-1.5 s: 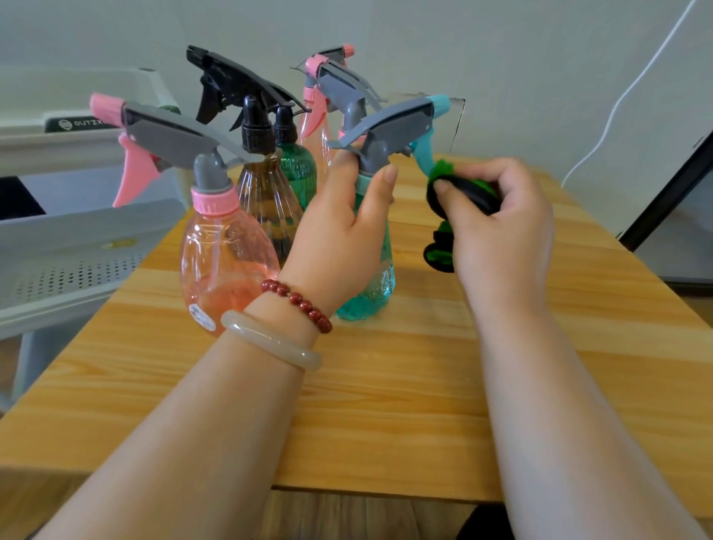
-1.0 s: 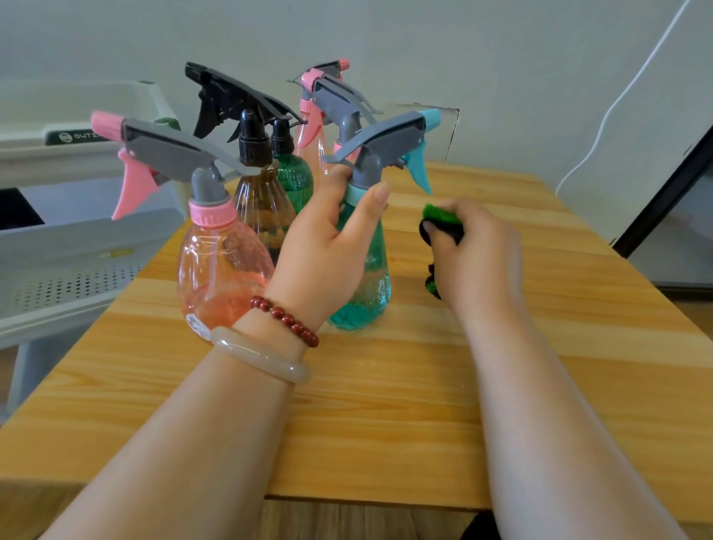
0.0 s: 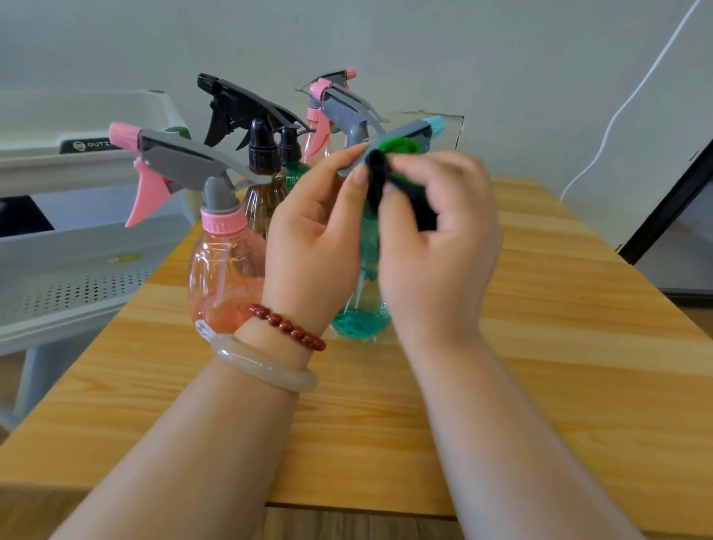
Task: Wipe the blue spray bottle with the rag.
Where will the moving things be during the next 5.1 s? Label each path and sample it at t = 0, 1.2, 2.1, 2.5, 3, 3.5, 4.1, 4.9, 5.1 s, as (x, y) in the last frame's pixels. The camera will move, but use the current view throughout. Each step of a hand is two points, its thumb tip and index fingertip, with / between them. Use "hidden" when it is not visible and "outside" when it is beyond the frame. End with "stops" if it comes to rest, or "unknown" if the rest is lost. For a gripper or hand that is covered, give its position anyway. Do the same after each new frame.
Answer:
blue-green spray bottle: (369, 254) (368, 252) (383, 251) (382, 252) (389, 260) (384, 264) (381, 260) (388, 250) (390, 250)
green and black rag: (405, 184) (391, 202) (461, 208) (460, 196) (420, 169) (416, 181) (407, 174) (406, 197) (407, 191)
left hand: (353, 171)/(366, 148) (349, 164)/(361, 135) (391, 187)/(345, 125) (411, 198)/(361, 175) (368, 159)/(401, 135) (363, 153)/(404, 157) (375, 146)/(390, 181) (365, 135)/(396, 135) (372, 137)/(397, 134)
right hand: (403, 184)/(395, 159) (408, 218)/(386, 187) (492, 204)/(476, 158) (487, 201)/(466, 160) (436, 188)/(438, 139) (435, 202)/(412, 164) (428, 211)/(425, 162) (439, 232)/(426, 172) (439, 230)/(428, 165)

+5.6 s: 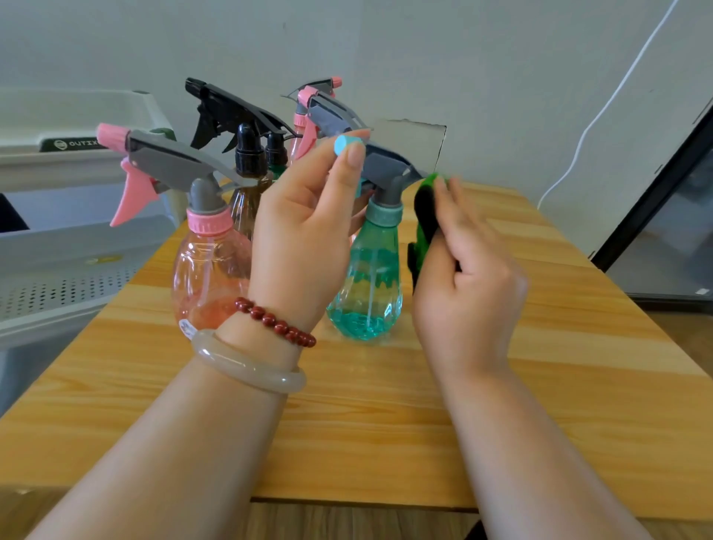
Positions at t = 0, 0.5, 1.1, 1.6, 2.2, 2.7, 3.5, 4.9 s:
blue-green spray bottle: (375, 252) (364, 247) (357, 245) (361, 250) (362, 250) (358, 252) (366, 249) (364, 237)
green and black rag: (426, 220) (388, 250) (387, 281) (383, 236) (387, 245) (386, 236) (393, 263) (400, 273)
left hand: (357, 147)/(386, 140) (364, 207)/(366, 188) (353, 202)/(363, 183) (353, 204)/(362, 182) (360, 212)/(359, 183) (357, 209)/(373, 193) (356, 207)/(374, 194) (388, 225)/(375, 198)
right hand: (452, 233)/(443, 188) (417, 262)/(399, 218) (407, 274)/(379, 239) (379, 246)/(363, 210) (387, 237)/(373, 217) (386, 220)/(393, 185) (391, 241)/(376, 221) (390, 234)/(379, 219)

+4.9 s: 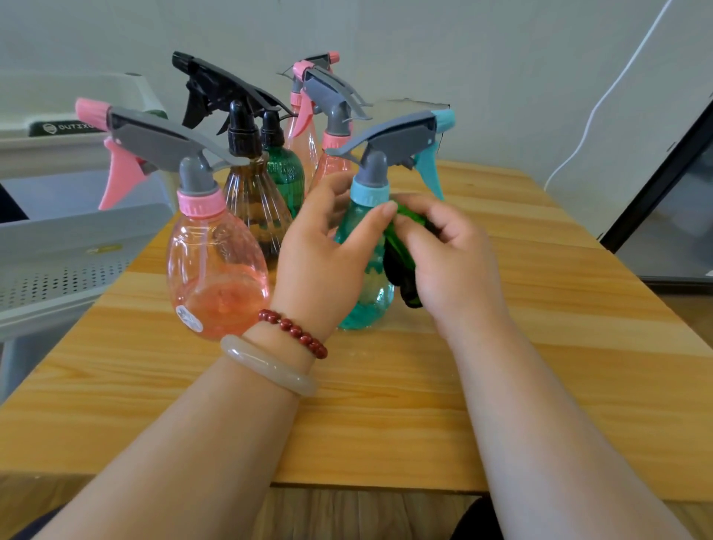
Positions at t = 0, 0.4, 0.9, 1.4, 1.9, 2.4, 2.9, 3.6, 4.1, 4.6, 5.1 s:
blue-green spray bottle: (363, 217) (372, 238) (375, 231) (381, 232) (367, 220) (382, 235) (371, 217) (378, 221) (385, 226) stops
green and black rag: (401, 254) (399, 247) (400, 254) (408, 258) (404, 265) (414, 277) (414, 278) (416, 253) (417, 256) (423, 254) (425, 250)
left hand: (389, 204)/(375, 176) (368, 199)/(370, 181) (373, 208)/(379, 174) (370, 208)/(382, 213) (384, 214)/(375, 192) (375, 210)/(376, 201) (380, 214)/(366, 200) (395, 229)/(366, 202) (371, 215)/(370, 177) (404, 238)/(383, 197) (394, 227)/(384, 195)
right hand: (390, 214)/(378, 198) (391, 214)/(386, 194) (391, 222)/(385, 201) (402, 223)/(389, 204) (398, 229)/(388, 214) (405, 243)/(387, 234) (405, 243)/(389, 234) (407, 220)/(401, 203) (406, 227)/(402, 212) (409, 221)/(410, 206) (415, 220)/(409, 201)

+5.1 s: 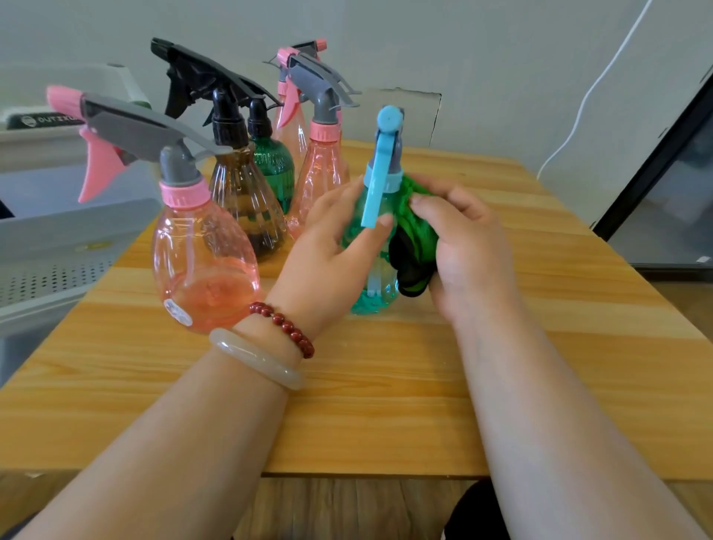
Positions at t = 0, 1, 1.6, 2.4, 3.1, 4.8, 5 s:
blue-green spray bottle: (377, 217) (372, 219) (374, 206) (388, 215) (370, 197) (395, 185) (379, 156)
green and black rag: (414, 238) (412, 253) (421, 266) (427, 215) (396, 244) (438, 193) (393, 253)
left hand: (382, 215)/(373, 183) (401, 244)/(362, 177) (386, 215)/(380, 189) (388, 203)/(398, 198) (369, 186)/(391, 194) (371, 184)/(376, 148) (351, 181)/(356, 152)
right hand: (404, 208)/(397, 188) (399, 218)/(390, 204) (405, 226)/(388, 223) (419, 196)/(408, 177) (383, 233)/(358, 230) (409, 188)/(400, 163) (367, 231)/(351, 221)

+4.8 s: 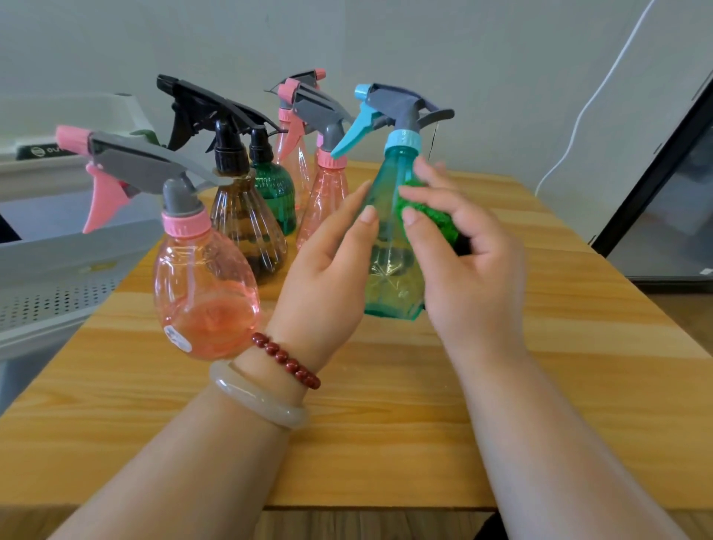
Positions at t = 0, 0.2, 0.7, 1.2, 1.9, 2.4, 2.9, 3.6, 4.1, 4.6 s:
blue-green spray bottle: (392, 212) (376, 182) (376, 185) (372, 190) (382, 203) (379, 191) (381, 190) (382, 193) (379, 195) (385, 198)
green and black rag: (435, 220) (392, 280) (405, 258) (410, 244) (435, 240) (437, 238) (444, 226) (418, 256) (427, 250) (438, 245)
left hand: (369, 211)/(373, 175) (349, 208)/(354, 178) (352, 205)/(355, 174) (347, 197)/(348, 170) (354, 199)/(361, 168) (353, 189)/(366, 183) (377, 206)/(359, 150) (364, 206)/(360, 157) (359, 203)/(353, 160) (360, 210)/(362, 168)
right hand: (406, 215)/(396, 192) (365, 259)/(350, 248) (380, 244)/(365, 227) (382, 229)/(379, 219) (415, 211)/(414, 205) (417, 211)/(417, 208) (406, 214)/(421, 195) (385, 240)/(380, 227) (395, 234)/(392, 222) (403, 226)/(405, 217)

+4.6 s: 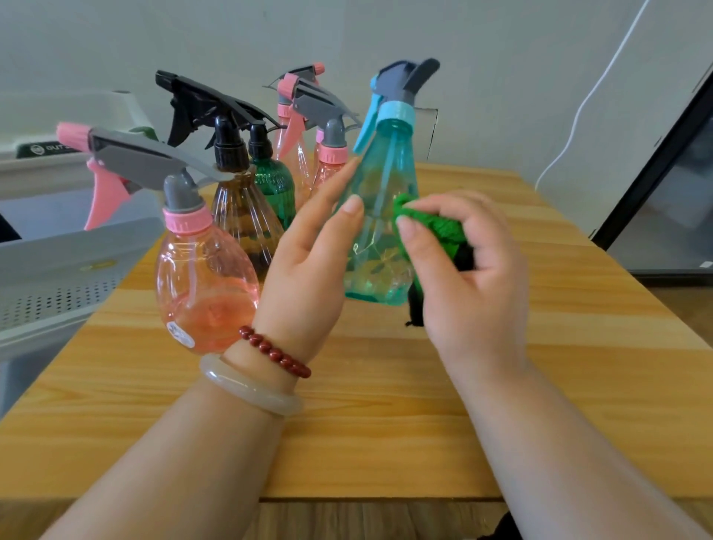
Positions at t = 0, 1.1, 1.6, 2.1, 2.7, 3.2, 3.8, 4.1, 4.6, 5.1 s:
blue-green spray bottle: (385, 191) (404, 197) (417, 204) (414, 210) (397, 191) (399, 186) (393, 190) (419, 209) (417, 214) (407, 188)
green and black rag: (439, 237) (451, 210) (472, 212) (466, 218) (446, 229) (449, 236) (422, 260) (467, 226) (465, 222) (441, 233)
left hand: (361, 203)/(362, 162) (369, 219)/(383, 165) (372, 220)/(394, 173) (371, 219)/(396, 179) (363, 208)/(376, 164) (390, 213)/(381, 151) (359, 211)/(377, 162) (378, 222)/(397, 171) (378, 225)/(396, 179) (382, 206)/(391, 161)
right hand: (403, 219)/(405, 210) (416, 188)/(417, 175) (444, 183)/(445, 168) (435, 190)/(435, 176) (426, 200)/(426, 188) (416, 215)/(414, 198) (389, 239)/(380, 219) (443, 203)/(441, 178) (447, 203)/(443, 174) (435, 201)/(422, 175)

